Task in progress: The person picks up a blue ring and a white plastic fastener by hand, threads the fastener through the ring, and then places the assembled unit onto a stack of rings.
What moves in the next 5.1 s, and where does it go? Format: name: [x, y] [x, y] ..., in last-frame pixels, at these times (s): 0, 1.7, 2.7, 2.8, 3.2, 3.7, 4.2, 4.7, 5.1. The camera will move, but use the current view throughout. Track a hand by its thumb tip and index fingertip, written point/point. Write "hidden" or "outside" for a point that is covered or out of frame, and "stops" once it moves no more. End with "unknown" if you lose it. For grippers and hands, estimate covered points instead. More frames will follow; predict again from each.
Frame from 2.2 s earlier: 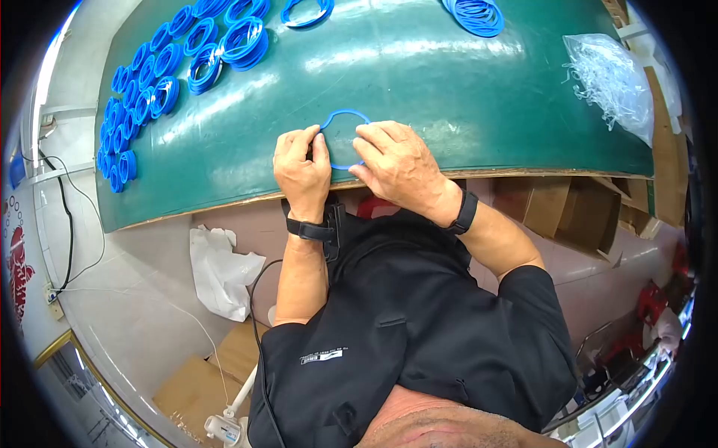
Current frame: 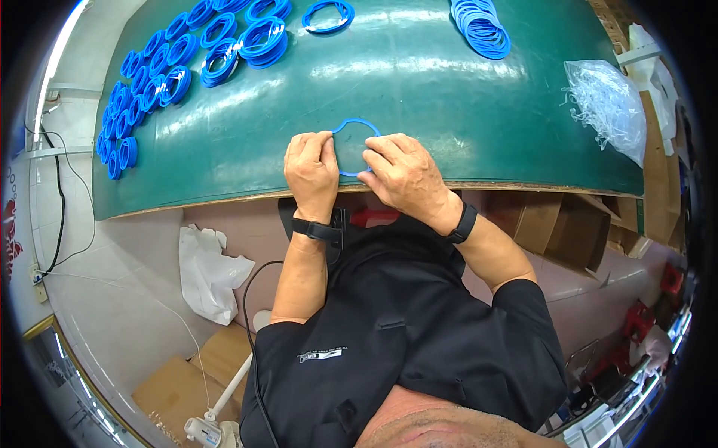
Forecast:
blue ring: [357, 148] [356, 148] [355, 149] [355, 148] [355, 151] [365, 163] [362, 159] [357, 162] [356, 164]
left hand: [328, 140]/[329, 135] [328, 142]/[328, 138] [331, 146]/[330, 139] [331, 147]/[330, 140] [324, 142]/[324, 136] [317, 141]/[316, 134] [338, 144]/[341, 144] stops

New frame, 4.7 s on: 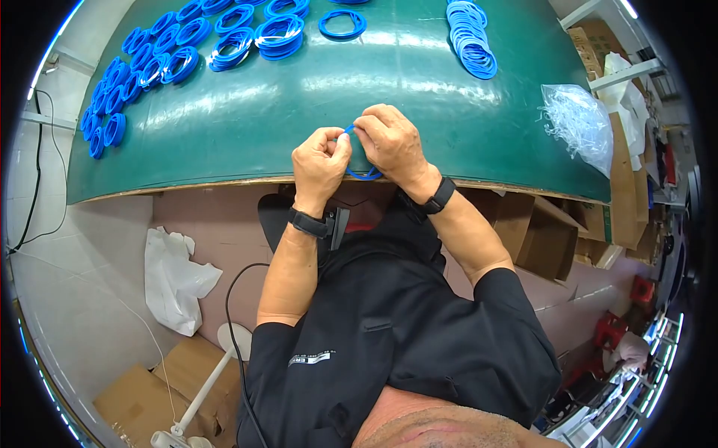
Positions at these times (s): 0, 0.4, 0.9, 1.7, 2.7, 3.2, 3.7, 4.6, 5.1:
blue ring: [363, 151] [362, 153] [362, 154] [356, 160] [356, 155] [358, 145] [351, 141] stops
thin translucent white plastic strip: hidden hidden hidden hidden [355, 151] [387, 150] [414, 157] [462, 170] [592, 127]
left hand: [345, 135]/[345, 135] [346, 138]/[345, 137] [345, 137]/[345, 136] [345, 131]/[349, 139] [339, 126]/[344, 138] [326, 122]/[333, 130] [320, 121]/[327, 128] [313, 122]/[319, 128] [320, 124]/[324, 130]
right hand: [359, 131]/[360, 125] [360, 129]/[358, 126] [362, 131]/[359, 126] [365, 139]/[364, 135] [372, 149]/[364, 141] [399, 151]/[396, 146] [432, 156]/[432, 156] [480, 169]/[482, 167] [596, 126]/[598, 123]

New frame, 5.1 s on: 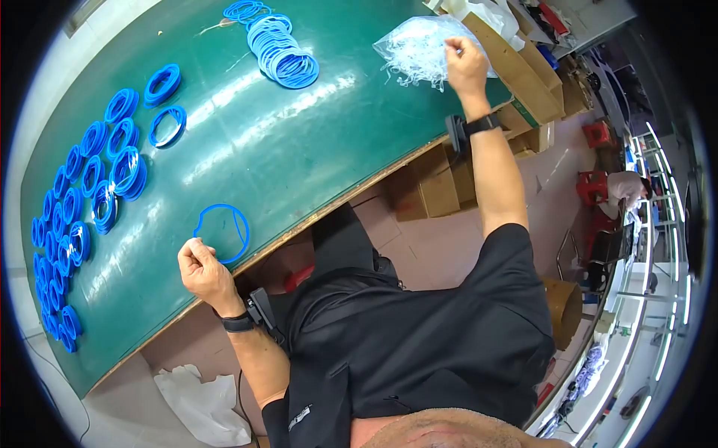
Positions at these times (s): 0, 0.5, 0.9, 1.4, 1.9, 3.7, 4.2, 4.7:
blue ring: [221, 234] [222, 232] [224, 232] [226, 233] [222, 234] hidden hidden [183, 142]
left hand: [193, 240]/[200, 240] [195, 238]/[201, 240] [196, 237]/[202, 238] [198, 236]/[203, 235] [195, 239]/[202, 236] [170, 262]/[183, 249] [172, 261]/[184, 248] [181, 253]/[188, 248]
right hand: [445, 45]/[446, 40] [443, 45]/[441, 42] [457, 49]/[451, 46] [455, 50]/[452, 40] [260, 242]/[241, 238] [76, 52]/[90, 28] [157, 131]/[161, 119] [189, 154]/[186, 148]

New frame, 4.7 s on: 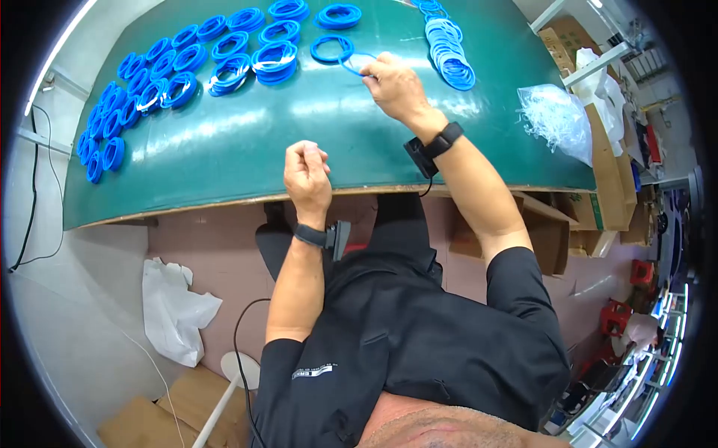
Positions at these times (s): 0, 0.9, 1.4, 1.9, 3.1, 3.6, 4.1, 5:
blue ring: [361, 65] [330, 46] stops
blue ring: hidden [455, 71] [455, 71] [454, 65] [354, 130] [344, 139] stops
left hand: [309, 143]/[315, 145] [329, 151]/[321, 148] [327, 150]/[321, 150] [325, 150]/[320, 149] [331, 148]/[323, 143] [321, 149]/[318, 137] [317, 140]/[321, 131] [319, 140]/[323, 133]
right hand: [360, 77]/[359, 71] [325, 62]/[329, 59] [353, 60]/[359, 52] [437, 75]/[449, 72] [352, 159]/[358, 152] [350, 166]/[350, 148] [346, 175]/[346, 164] [345, 170]/[346, 137]

